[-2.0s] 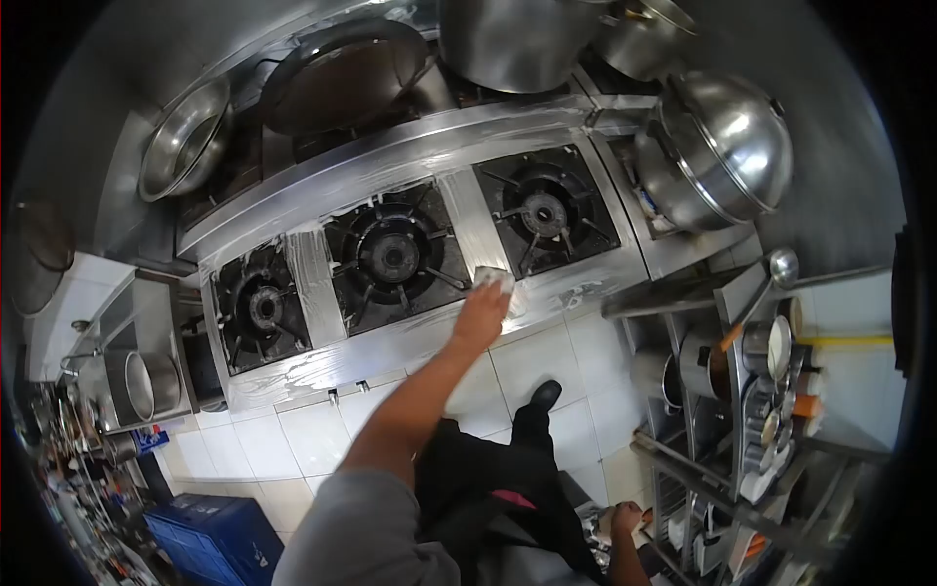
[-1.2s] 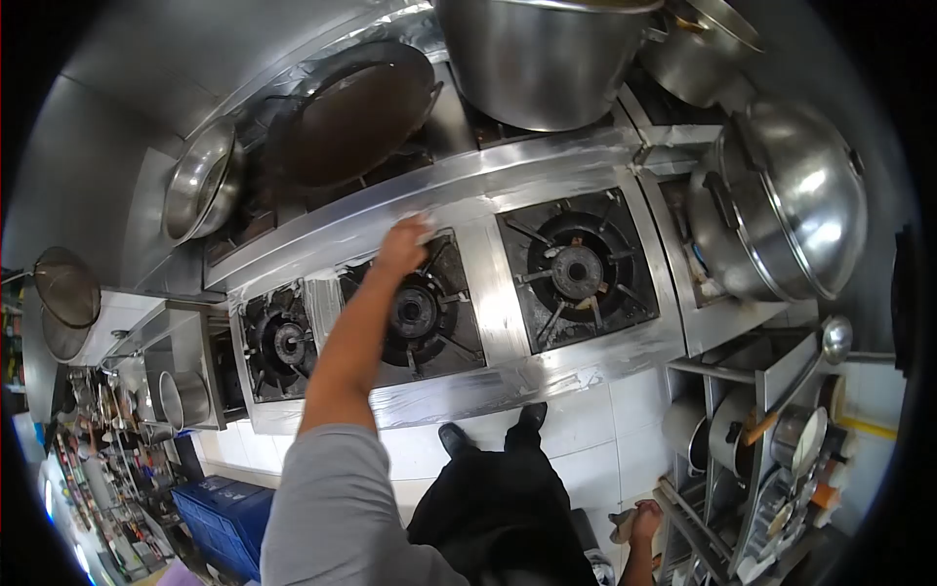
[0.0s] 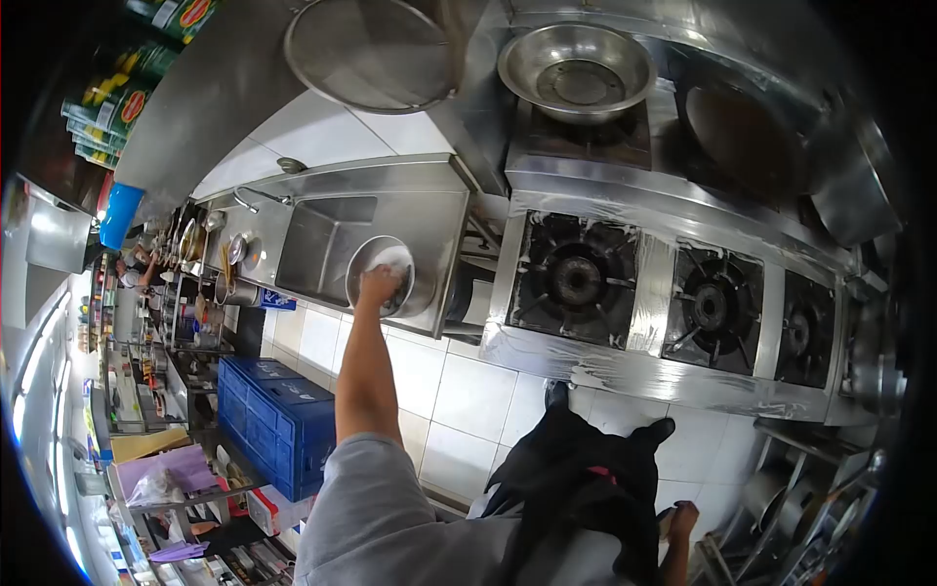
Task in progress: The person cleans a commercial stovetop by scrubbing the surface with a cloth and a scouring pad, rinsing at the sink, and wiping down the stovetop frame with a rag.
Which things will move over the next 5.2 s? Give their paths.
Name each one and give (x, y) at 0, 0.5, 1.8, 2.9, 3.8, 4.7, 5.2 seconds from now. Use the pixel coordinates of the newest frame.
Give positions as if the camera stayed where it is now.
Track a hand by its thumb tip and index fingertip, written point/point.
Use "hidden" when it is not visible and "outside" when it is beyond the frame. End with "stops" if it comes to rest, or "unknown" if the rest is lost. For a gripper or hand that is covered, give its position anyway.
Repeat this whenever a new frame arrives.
dark scouring pad: (392, 262) (388, 272) hidden (380, 285) stops
small white cloth: hidden hidden (341, 245) (511, 214) (561, 215) (595, 218) (631, 212)
left hand: (402, 276)/(394, 264) (381, 269)/(374, 254) (343, 248)/(347, 235) (519, 241)/(526, 218) (547, 228)/(562, 223) (582, 232)/(598, 229) (625, 226)/(637, 210)
right hand: (678, 506)/(675, 505) (677, 519)/(671, 518) (691, 495)/(688, 492) (660, 552)/(655, 553) (654, 551)/(650, 550) (672, 543)/(667, 541) (662, 551)/(658, 552)

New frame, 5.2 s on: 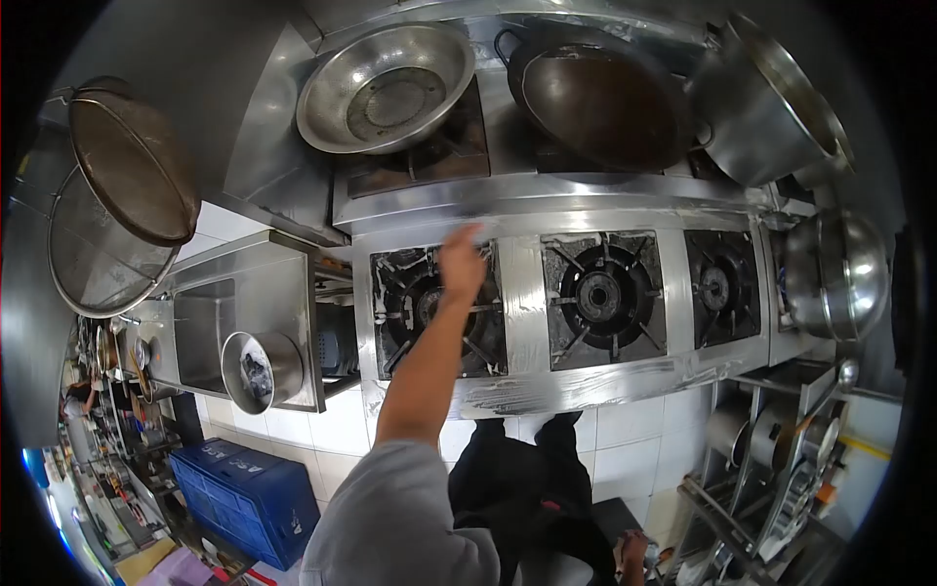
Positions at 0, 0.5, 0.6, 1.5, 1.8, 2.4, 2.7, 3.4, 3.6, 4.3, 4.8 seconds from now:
small white cloth: (474, 231) (506, 210) (532, 211) (514, 208) (685, 207) (732, 213) (791, 226) (746, 220) (690, 222) (768, 244) (779, 277)
left hand: (472, 248)/(480, 228) (488, 195)/(483, 196) (488, 196)/(482, 197) (533, 210)/(522, 207) (697, 209)/(674, 205) (734, 225)/(730, 208) (785, 246)/(789, 243) (739, 232)/(743, 228) (686, 231)/(693, 220) (766, 258)/(769, 255) (775, 287)/(782, 282)
right hand: (626, 533)/(623, 534) (638, 524)/(631, 525) (642, 525)/(636, 525) (667, 528)/(660, 526) (664, 536)/(659, 533) (672, 513)/(669, 512) (700, 503)/(695, 500) (672, 519)/(668, 514) (659, 526)/(655, 521) (678, 517)/(673, 513) (693, 507)/(691, 502)

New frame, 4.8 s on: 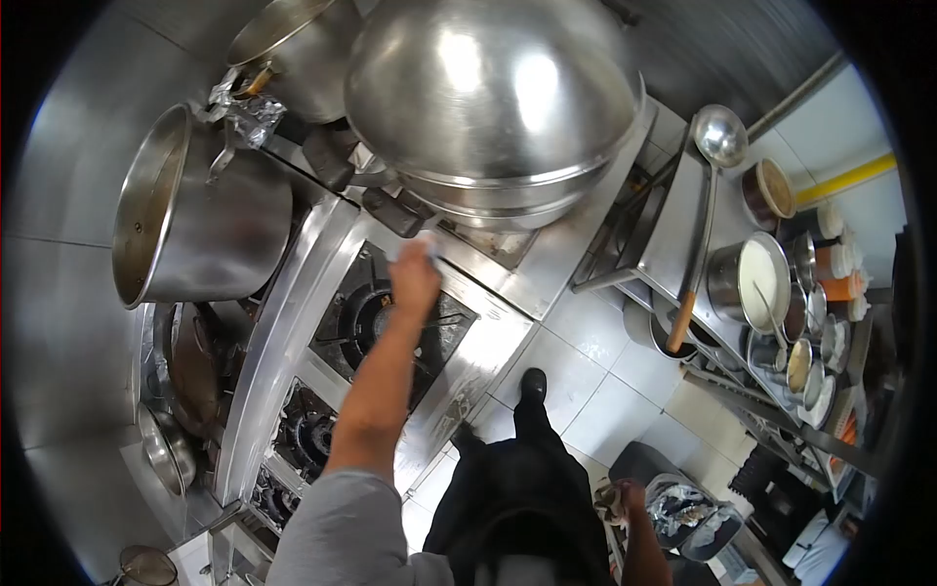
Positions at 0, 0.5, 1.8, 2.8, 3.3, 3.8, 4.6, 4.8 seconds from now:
small white cloth: (419, 246) (568, 225) (432, 407) (318, 548) (297, 557) (311, 551) (288, 548) (254, 513)
beige rag: (609, 501) (611, 496) (634, 477) (611, 468) (536, 510) (502, 534) (507, 537) (512, 542)
left hand: (428, 262)/(432, 243) (578, 250)/(584, 228) (461, 416)/(438, 395) (328, 545)/(318, 545) (306, 559)/(298, 554) (320, 554)/(309, 549) (296, 552)/(290, 543) (260, 518)/(255, 509)
right hand: (623, 486)/(615, 483) (619, 483)/(610, 481) (639, 455)/(630, 457) (597, 452)/(595, 453) (518, 495)/(520, 496) (485, 515)/(487, 514) (493, 521)/(493, 519) (498, 524)/(498, 524)

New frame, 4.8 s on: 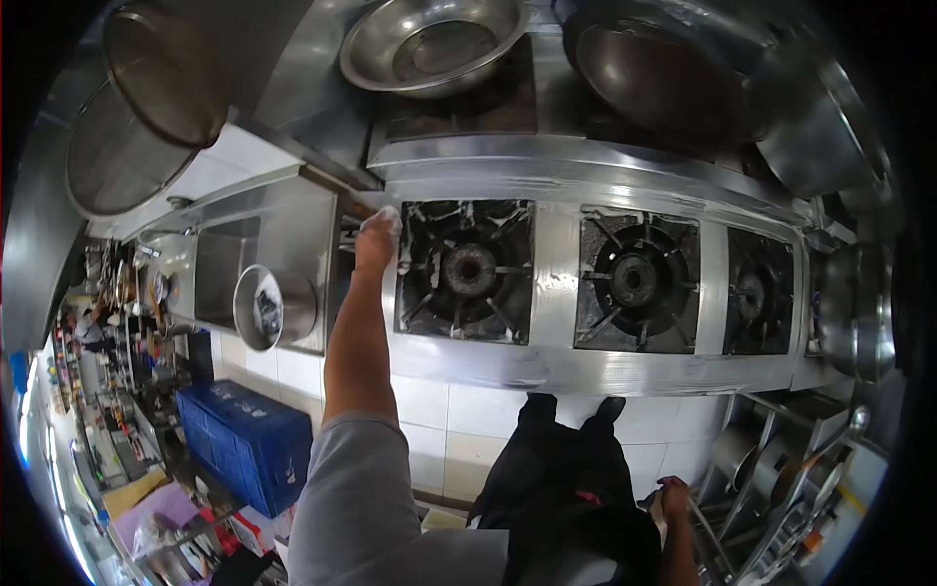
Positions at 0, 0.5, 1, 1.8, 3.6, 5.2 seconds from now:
small white cloth: (385, 218) (552, 191) (533, 216) (662, 310) (576, 287) (190, 273)
beige rag: (656, 507) (647, 512) (641, 531) (674, 537) hidden hidden
small steel pot: (269, 306) (269, 306) (269, 306) (269, 306) (269, 306) (237, 290)
left hand: (385, 231)/(394, 217) (566, 212)/(576, 193) (555, 246)/(565, 232) (712, 341)/(722, 328) (680, 369)/(700, 345) (238, 331)/(232, 329)
right hand: (666, 484)/(658, 483) (657, 492)/(650, 492) (654, 511)/(646, 510) (685, 525)/(678, 523) (711, 493)/(707, 499) (477, 543)/(471, 541)

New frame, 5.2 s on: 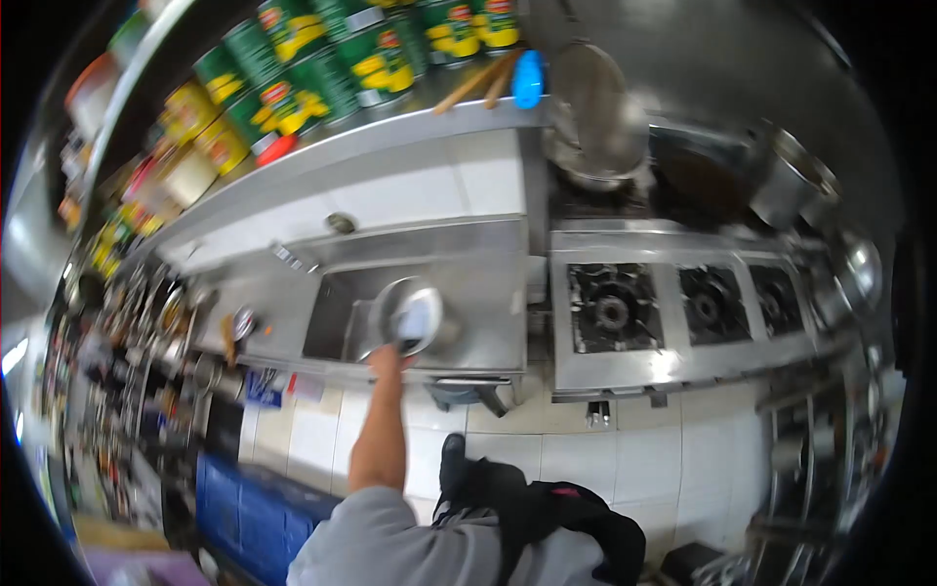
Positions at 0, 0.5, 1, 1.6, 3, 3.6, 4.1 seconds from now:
beige rag: hidden (536, 523) (520, 551) (500, 581) (545, 531) (679, 542) (749, 527)
small steel pot: (408, 316) (280, 321) (269, 314) (269, 314) hidden hidden hidden
steel faucet: (294, 259) (294, 259) (297, 261) (308, 272) hidden hidden hidden
left hand: (400, 358)/(390, 356) (284, 345)/(269, 338) (309, 290)/(305, 278) (352, 305)/(355, 303) (419, 310)/(423, 309) (683, 492)/(689, 495) (783, 517)/(787, 516)
right hand: (627, 567)/(619, 569) (552, 510)/(551, 510) (535, 530)/(532, 532) (509, 568)/(512, 565) (575, 536)/(562, 524) outside/(684, 576) (757, 532)/(760, 535)

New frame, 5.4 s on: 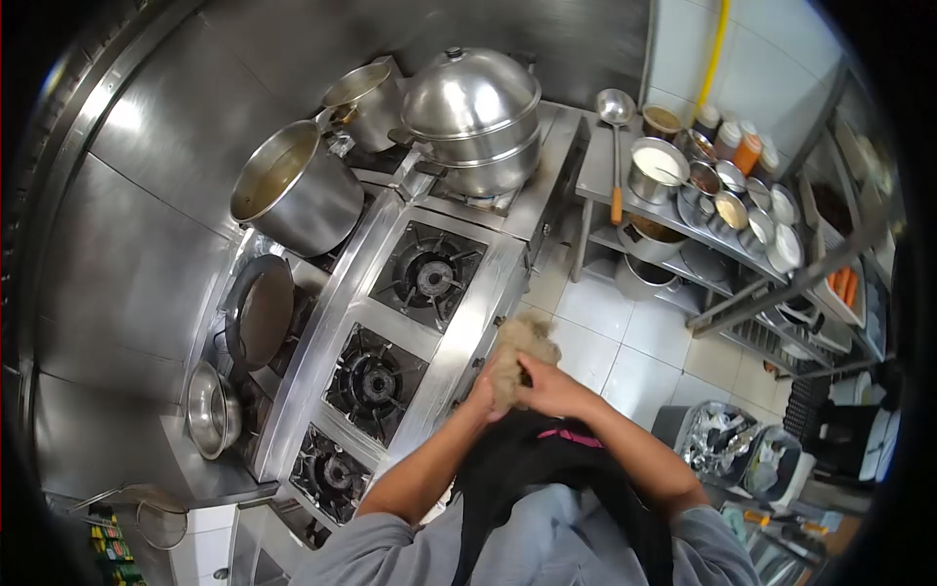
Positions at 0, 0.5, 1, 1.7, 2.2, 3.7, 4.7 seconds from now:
beige rag: (521, 352) (382, 182) (381, 192) (382, 170) (413, 201) (398, 183) (392, 167)
left hand: (511, 356)/(521, 340) (381, 177)/(368, 169) (394, 197)/(389, 183) (398, 154)/(398, 148) (420, 205)/(418, 198) (402, 188)/(398, 176) (401, 170)/(402, 164)
right hand: (516, 384)/(513, 347) (637, 367)/(641, 355) (639, 382)/(638, 383) (639, 377)/(635, 377) (633, 349)/(631, 351) stops

